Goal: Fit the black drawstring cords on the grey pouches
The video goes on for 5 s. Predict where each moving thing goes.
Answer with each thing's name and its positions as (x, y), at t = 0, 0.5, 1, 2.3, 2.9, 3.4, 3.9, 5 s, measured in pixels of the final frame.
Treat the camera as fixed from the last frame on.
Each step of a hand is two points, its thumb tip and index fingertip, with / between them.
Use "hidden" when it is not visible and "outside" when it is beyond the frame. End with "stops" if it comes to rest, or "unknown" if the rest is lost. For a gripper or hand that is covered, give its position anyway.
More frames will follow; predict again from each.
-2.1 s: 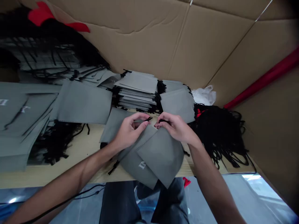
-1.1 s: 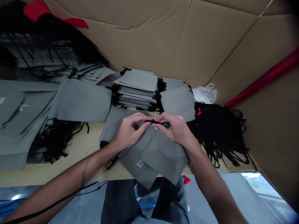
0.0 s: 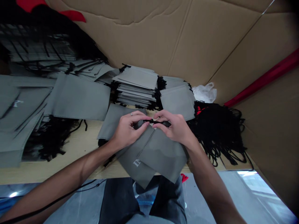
grey INTEX drawstring pouch: (132, 158) (133, 157) (132, 159) (133, 165) (127, 163) (133, 164) (124, 172) (123, 161)
grey drawstring pouch: (164, 152) (164, 151) (155, 151) (157, 156) (153, 164) (155, 156) (151, 169) (167, 164)
left hand: (149, 123)/(152, 119) (147, 123)/(153, 119) (150, 121)/(148, 118) (145, 128)/(148, 129) (146, 127)/(148, 126) (143, 126)/(146, 128) (146, 127)/(146, 124) (153, 130)/(145, 134)
right hand: (154, 125)/(154, 120) (157, 124)/(157, 121) (154, 122)/(151, 122) (154, 128)/(151, 128) (151, 124)/(150, 123) (151, 125)/(148, 125) (149, 123)/(150, 120) (154, 129)/(155, 125)

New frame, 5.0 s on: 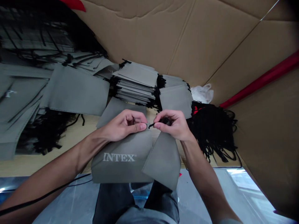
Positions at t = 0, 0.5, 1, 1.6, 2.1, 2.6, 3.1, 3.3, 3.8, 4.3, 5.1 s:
grey INTEX drawstring pouch: (121, 156) (129, 159) (124, 158) (124, 156) (124, 155) (124, 154) (124, 155) (123, 155) (126, 152) (125, 154) (122, 154)
grey drawstring pouch: (164, 159) (164, 154) (164, 157) (162, 155) (160, 153) (159, 151) (158, 153) (156, 153) (157, 151) (159, 152) (162, 157)
left hand: (152, 127)/(144, 131) (152, 129)/(149, 132) (149, 128)/(146, 136) (149, 124)/(149, 124) (148, 123)/(148, 120) (148, 123)/(147, 120) (148, 124)/(149, 123) (148, 124)/(148, 122) (150, 122)/(147, 116) (153, 125)/(151, 127) (150, 123)/(146, 126)
right hand: (153, 126)/(154, 123) (151, 126)/(149, 123) (150, 130)/(150, 127) (153, 122)/(151, 118) (152, 122)/(152, 119) (156, 121)/(152, 120) (152, 123)/(148, 122) (152, 123)/(148, 122) (150, 124)/(149, 115) (151, 124)/(148, 122) (153, 121)/(151, 117)

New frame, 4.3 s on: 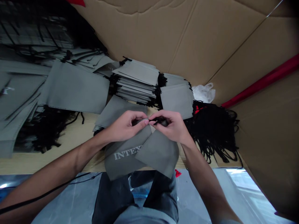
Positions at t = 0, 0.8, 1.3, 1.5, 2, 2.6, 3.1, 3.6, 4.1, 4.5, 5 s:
grey INTEX drawstring pouch: (125, 153) (122, 153) (122, 150) (122, 149) (122, 151) (121, 151) (122, 151) (121, 152) (127, 147) (130, 145) (131, 110)
grey drawstring pouch: (159, 151) (163, 157) (154, 147) (153, 147) (151, 147) (150, 148) (150, 148) (149, 150) (164, 151) (165, 159) (194, 155)
left hand: (153, 124)/(152, 126) (150, 121)/(147, 125) (148, 114)/(147, 111) (147, 114)/(146, 111) (148, 115)/(148, 112) (148, 116)/(149, 113) (148, 116)/(148, 114) (148, 118)/(148, 115) (145, 116)/(147, 112) (138, 113)/(147, 108) (144, 118)/(150, 108)
right hand: (151, 123)/(149, 121) (154, 120)/(151, 116) (155, 117)/(156, 110) (154, 118)/(154, 115) (154, 118)/(152, 117) (154, 119)/(153, 114) (153, 120)/(152, 115) (152, 121)/(151, 116) (161, 122)/(157, 117) (150, 124)/(150, 124) (154, 121)/(156, 127)

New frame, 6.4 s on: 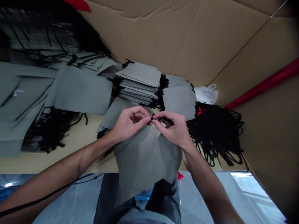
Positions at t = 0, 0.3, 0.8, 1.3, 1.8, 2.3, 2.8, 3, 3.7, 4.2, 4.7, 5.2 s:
grey INTEX drawstring pouch: (139, 163) (137, 163) (136, 166) (136, 165) (133, 169) (136, 164) (137, 165) (136, 165) (129, 168) (134, 166) (140, 161) (134, 165)
grey drawstring pouch: (171, 157) (171, 157) (170, 158) (170, 158) (168, 157) (169, 158) (170, 157) (170, 157) (165, 162) (168, 160) stops
left hand: (153, 121)/(150, 119) (152, 123)/(152, 121) (148, 125)/(151, 125) (147, 124)/(151, 124) (150, 126)/(150, 124) (146, 123)/(150, 123) (146, 123)/(150, 123) (146, 124)/(150, 126) (146, 125)/(149, 127) (147, 125)/(150, 128) (155, 125)/(153, 120) (156, 124)/(154, 123)
right hand: (153, 121)/(153, 119) (155, 122)/(153, 120) (154, 125)/(151, 123) (154, 124)/(152, 122) (153, 125)/(151, 122) (155, 123)/(151, 121) (155, 124)/(151, 122) (153, 125)/(151, 123) (153, 124)/(152, 121) (153, 126)/(151, 122) (158, 122)/(158, 117) (158, 120)/(159, 119)

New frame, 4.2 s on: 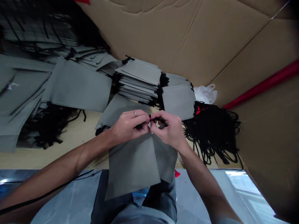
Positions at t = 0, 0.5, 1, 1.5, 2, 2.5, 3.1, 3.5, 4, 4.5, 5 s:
grey INTEX drawstring pouch: (133, 163) (139, 158) (133, 161) (131, 163) (132, 159) (134, 159) (130, 163) (132, 163) (133, 160) stops
left hand: (146, 123)/(149, 126) (154, 122)/(152, 118) (155, 121)/(153, 120) (156, 124)/(152, 120) (156, 130)/(147, 134) (155, 124)/(148, 129) (153, 126)/(143, 133) (154, 129)/(148, 135) (154, 126)/(147, 132) (154, 122)/(146, 130) (154, 118)/(145, 128)
right hand: (153, 123)/(151, 120) (157, 119)/(157, 115) (158, 117)/(158, 116) (151, 127)/(151, 121) (153, 132)/(154, 127) (155, 124)/(155, 119) (156, 125)/(156, 125) (150, 130)/(149, 124) (152, 127)/(151, 120) (156, 120)/(153, 119) (154, 121)/(152, 115)

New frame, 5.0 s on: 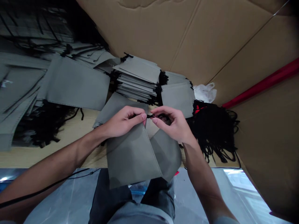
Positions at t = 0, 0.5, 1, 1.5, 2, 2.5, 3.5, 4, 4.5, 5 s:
grey INTEX drawstring pouch: (132, 157) (131, 158) (124, 159) (125, 163) (122, 150) (121, 150) (124, 148) (124, 149) (123, 148) (121, 152)
grey drawstring pouch: (167, 154) (166, 153) (166, 156) (166, 156) (156, 147) (150, 143) (156, 144) (156, 144) (154, 146) (152, 149)
left hand: (152, 117)/(142, 127) (153, 123)/(149, 128) (151, 127)/(139, 135) (151, 122)/(140, 131) (149, 116)/(151, 111) (150, 114)/(145, 110) (149, 114)/(147, 110) (149, 115)/(147, 110) (150, 115)/(146, 111) (148, 119)/(148, 115)
right hand: (152, 120)/(150, 113) (148, 123)/(146, 118) (149, 128)/(149, 124) (149, 123)/(151, 119) (152, 115)/(153, 112) (157, 112)/(154, 108) (155, 114)/(155, 115) (154, 115)/(154, 117) (151, 118)/(152, 118) (151, 116)/(149, 116)

